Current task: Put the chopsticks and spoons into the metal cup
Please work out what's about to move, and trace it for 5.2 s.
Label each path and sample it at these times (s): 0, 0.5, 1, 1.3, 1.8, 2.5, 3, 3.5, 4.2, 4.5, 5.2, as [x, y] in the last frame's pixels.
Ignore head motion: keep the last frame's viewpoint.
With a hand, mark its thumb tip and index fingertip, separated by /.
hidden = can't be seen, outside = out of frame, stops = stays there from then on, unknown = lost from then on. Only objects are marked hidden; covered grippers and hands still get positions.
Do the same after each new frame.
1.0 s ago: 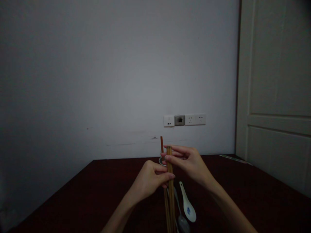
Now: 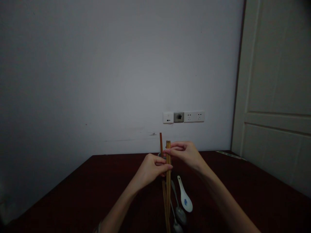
light wooden chopstick pair: [169, 178] [163, 144] [164, 137] [163, 143] [163, 148] [162, 150] [162, 150] [162, 150] stops
left hand: [172, 167]/[171, 172] [157, 152]/[157, 156] [141, 159]/[140, 165] [139, 160]/[138, 165] [139, 161]/[139, 166] [139, 161]/[139, 166] [139, 162]/[139, 166] [139, 162]/[139, 166] [140, 163]/[139, 167] [140, 164]/[139, 168] [140, 165]/[141, 170]
right hand: [167, 151]/[166, 151] [166, 127]/[166, 127] [164, 122]/[165, 122] [163, 130]/[164, 129] [162, 135]/[163, 135] [162, 138]/[163, 137] [162, 138]/[162, 138] [162, 139]/[163, 139] [175, 146]/[176, 147] [189, 158]/[189, 159] [198, 174]/[197, 169]

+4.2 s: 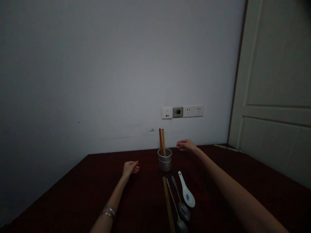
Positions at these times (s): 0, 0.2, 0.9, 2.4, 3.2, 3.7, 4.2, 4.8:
brown wooden chopstick pair: [169, 205] [169, 205] [169, 205] [172, 223] [170, 205] [175, 188] [178, 177] [182, 184]
left hand: [139, 161]/[139, 165] [139, 162]/[139, 166] [139, 163]/[140, 168] [170, 191]/[165, 189] [169, 168]/[166, 170] [172, 160]/[167, 159] [177, 163]/[171, 164] [184, 173]/[184, 180]
right hand: [175, 142]/[176, 143] [190, 153]/[189, 154] [198, 169]/[198, 164] [199, 169]/[198, 165] [195, 152]/[191, 151] [171, 149]/[169, 146] [175, 152]/[171, 152] [175, 155]/[173, 157]

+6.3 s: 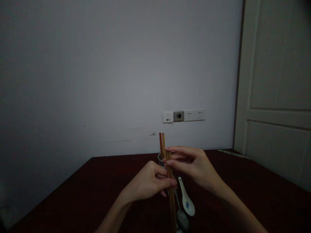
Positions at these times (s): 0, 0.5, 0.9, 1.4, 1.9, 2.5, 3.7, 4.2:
brown wooden chopstick pair: [172, 193] [172, 193] [170, 190] [168, 187] [167, 187] [165, 134] [167, 149] [167, 151]
left hand: [178, 184]/[179, 190] [178, 183]/[179, 189] [177, 180]/[177, 186] [174, 177]/[173, 183] [172, 176]/[172, 182] [146, 152]/[148, 159] [140, 162]/[143, 169] [140, 162]/[143, 169]
right hand: [169, 163]/[164, 150] [170, 163]/[165, 151] [168, 161]/[164, 149] [165, 162]/[162, 156] [164, 160]/[162, 157] [162, 113]/[163, 111] [165, 135]/[166, 134] [165, 138]/[165, 137]

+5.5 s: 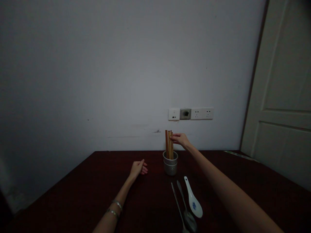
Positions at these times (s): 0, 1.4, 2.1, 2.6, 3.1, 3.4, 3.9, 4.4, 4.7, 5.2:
long thin metal spoon: [178, 205] [178, 205] [178, 205] [178, 205] [178, 205] [178, 209] [177, 208] [178, 203] [176, 171] [173, 156]
left hand: [144, 159]/[146, 166] [146, 161]/[146, 166] [146, 162]/[147, 167] [150, 177]/[151, 178] [175, 210]/[179, 208] [177, 209]/[179, 207] [177, 208]/[178, 207] [177, 202]/[179, 201] [176, 178]/[179, 175] [178, 163]/[176, 162]
right hand: [170, 138]/[171, 137] [204, 175]/[199, 170] stops

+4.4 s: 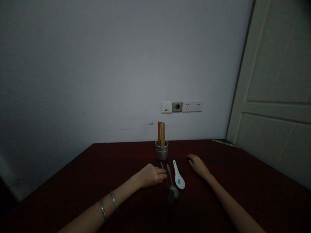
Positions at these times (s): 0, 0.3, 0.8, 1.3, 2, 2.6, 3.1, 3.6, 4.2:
long thin metal spoon: [167, 182] [166, 156] [163, 143] [162, 146] [167, 153] [165, 135] [160, 132] [158, 140] [158, 142]
left hand: [163, 178]/[166, 178] [163, 159]/[166, 157] [164, 147]/[164, 147] [163, 149]/[163, 150] [168, 156]/[168, 158] [153, 147]/[153, 151] [145, 152]/[145, 158] stops
right hand: [190, 161]/[187, 157] [190, 160]/[187, 157] [190, 160]/[186, 157] [179, 148]/[177, 147] [167, 147]/[167, 147] [166, 129]/[166, 130] [160, 126]/[160, 126] [157, 135]/[158, 135] [158, 139]/[159, 139]

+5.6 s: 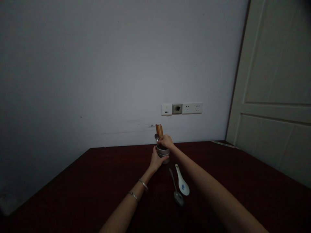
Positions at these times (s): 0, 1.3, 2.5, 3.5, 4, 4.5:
left hand: [168, 157]/[159, 146] [166, 157]/[161, 149] [165, 157]/[160, 147] [165, 158]/[166, 158] [172, 185]/[178, 184] [173, 188]/[178, 188]
right hand: [158, 143]/[159, 142] [159, 143]/[160, 143] [178, 155]/[179, 156] [181, 158]/[181, 160] stops

